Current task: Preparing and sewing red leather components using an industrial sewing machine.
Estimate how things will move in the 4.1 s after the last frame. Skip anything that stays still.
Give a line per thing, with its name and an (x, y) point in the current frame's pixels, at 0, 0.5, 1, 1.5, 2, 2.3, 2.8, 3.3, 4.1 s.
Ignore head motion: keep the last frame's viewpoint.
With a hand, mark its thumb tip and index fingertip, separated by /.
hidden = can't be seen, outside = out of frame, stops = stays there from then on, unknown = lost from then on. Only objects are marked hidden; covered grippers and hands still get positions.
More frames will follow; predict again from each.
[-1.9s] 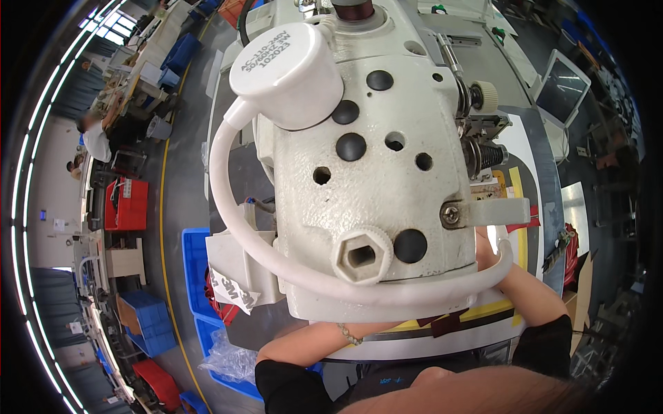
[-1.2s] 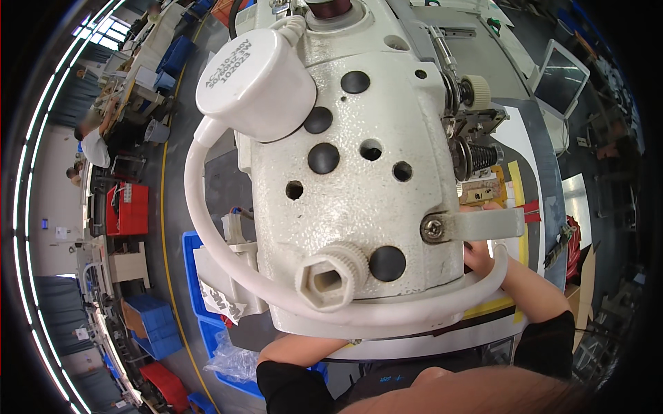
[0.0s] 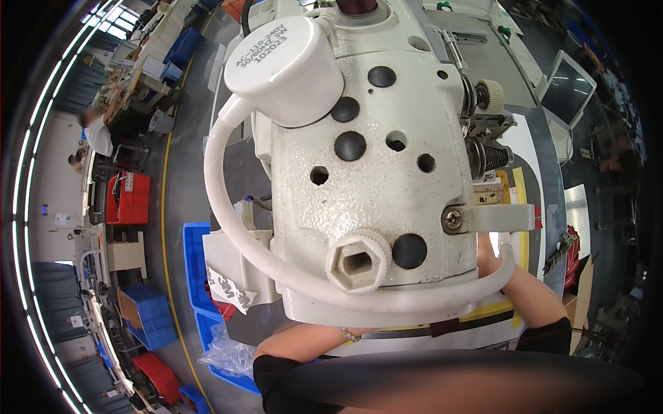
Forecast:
red zipper strip with leather end tab: (538, 216) hidden hidden hidden hidden (508, 225) (508, 223) (514, 221) (516, 218)
left hand: (424, 295)/(424, 274) (409, 290)/(420, 274) (421, 291)/(425, 271) (419, 292)/(424, 271) (410, 290)/(420, 270) (417, 298)/(425, 271) (415, 298)/(424, 271) (420, 292)/(424, 268) (395, 281)/(400, 264)
right hand: (451, 251)/(438, 241) (451, 252)/(436, 241) (453, 250)/(437, 241) (453, 253)/(437, 244) (448, 253)/(436, 240) (447, 255)/(434, 243) (445, 254)/(434, 243) (439, 259)/(427, 248) (432, 261)/(424, 249)

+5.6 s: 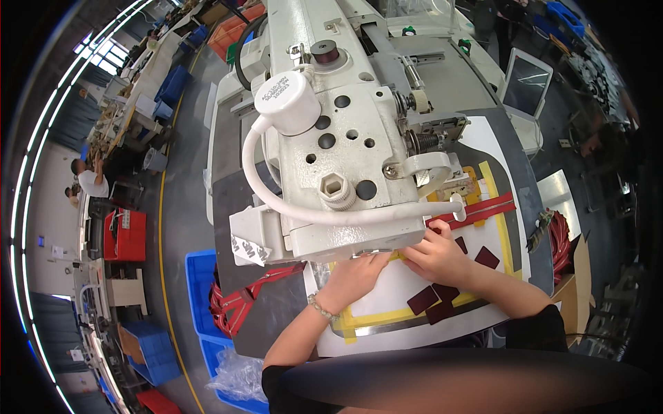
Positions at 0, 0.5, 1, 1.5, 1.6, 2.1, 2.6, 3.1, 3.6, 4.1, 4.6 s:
left hand: (383, 266)/(386, 254) (380, 263)/(381, 245) (379, 268)/(380, 248) (378, 267)/(374, 246) (381, 265)/(376, 245) (378, 263)/(378, 241) (378, 262)/(379, 239) (378, 261)/(379, 238) (374, 261)/(371, 241) (368, 255)/(366, 230) (372, 257)/(371, 227)

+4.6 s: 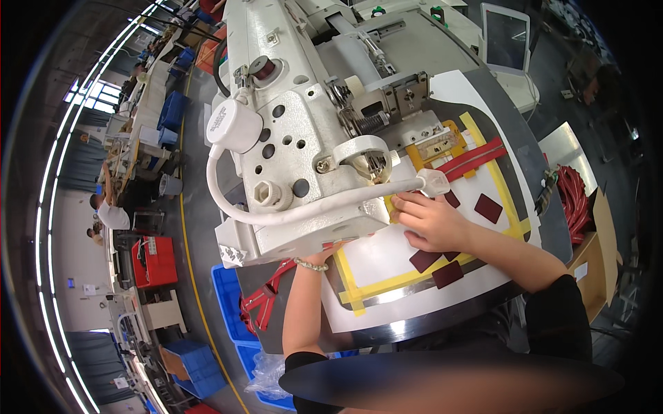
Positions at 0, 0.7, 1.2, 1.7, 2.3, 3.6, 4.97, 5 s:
red zipper strip with leather end tab: (461, 165) (452, 174) (457, 172) (461, 170) (458, 172) (486, 182) (429, 209) (428, 209)
left hand: (369, 230)/(366, 203) (380, 237)/(358, 206) (369, 224)/(357, 226) (368, 224)/(354, 211) (365, 220)/(361, 219) (378, 229)/(372, 217) (367, 235)/(366, 247) (368, 234)/(365, 248)
right hand: (410, 233)/(401, 219) (407, 230)/(401, 221) (403, 218)/(400, 211) (391, 184)/(389, 161) (396, 203)/(401, 193) (417, 233)/(427, 229) (382, 246)/(384, 260) (383, 248)/(384, 260)

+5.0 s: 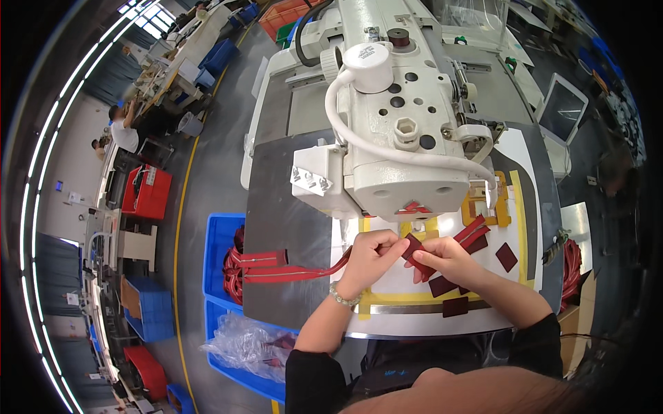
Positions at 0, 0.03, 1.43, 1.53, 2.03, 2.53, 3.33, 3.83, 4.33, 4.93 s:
red zipper strip with leather end tab: (464, 237) (464, 237) (402, 280) (404, 281) (402, 286) (404, 288) stops
left hand: (403, 241)/(396, 252) (404, 241)/(395, 252) (388, 231)/(378, 239) (388, 232)/(378, 240) (392, 234)/(381, 238) (394, 236)/(383, 240) (389, 243)/(383, 242) (391, 245)/(389, 247) (396, 245)/(393, 248) (395, 244)/(394, 245)
right hand: (414, 255)/(408, 268) (414, 257)/(409, 269) (425, 340)/(399, 327) (430, 343)/(410, 334) (464, 302)/(464, 291) (514, 263)/(518, 238) (432, 293)/(421, 284) (416, 308)/(402, 289) (421, 313)/(401, 278) (424, 312)/(401, 278)

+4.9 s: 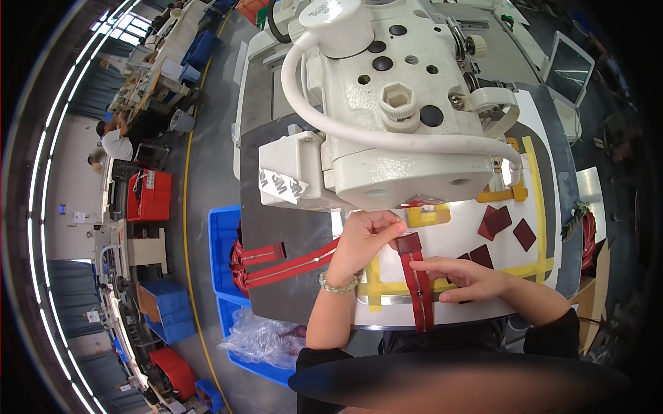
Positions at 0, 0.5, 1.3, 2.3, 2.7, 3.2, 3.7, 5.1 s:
red zipper strip with leather end tab: (418, 282) (423, 299) stops
dark red leather rectangle: (463, 260) (463, 260) (462, 270) (454, 257) (446, 240) (448, 241) (446, 236) (443, 237)
left hand: (403, 227)/(402, 228) (388, 218)/(376, 216) (454, 280)/(462, 264) (447, 271)/(452, 259) (442, 253)/(438, 249) (443, 249)/(438, 249) (441, 243)/(436, 242) (442, 240)/(432, 245)
right hand: (438, 301)/(411, 264) (484, 265)/(469, 233) (485, 245)/(488, 232) (461, 245)/(462, 250) (454, 257)/(456, 245) (452, 253)/(454, 246) (450, 248)/(453, 242) (451, 243)/(452, 243)

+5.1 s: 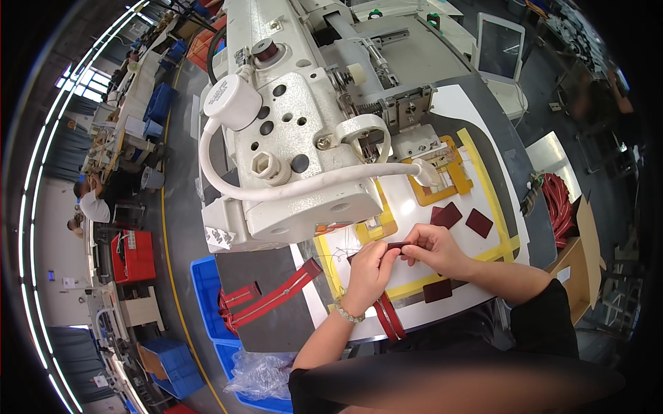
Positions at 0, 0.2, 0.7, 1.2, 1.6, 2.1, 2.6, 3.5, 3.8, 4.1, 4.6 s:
left hand: (396, 250)/(388, 257) (397, 250)/(384, 259) (395, 249)/(383, 259) (396, 252)/(384, 260) (396, 251)/(384, 261) (396, 255)/(380, 267) (399, 261)/(384, 267) (392, 256)/(389, 259) (394, 256)/(386, 260) (393, 255)/(381, 263) (378, 251)/(362, 249)

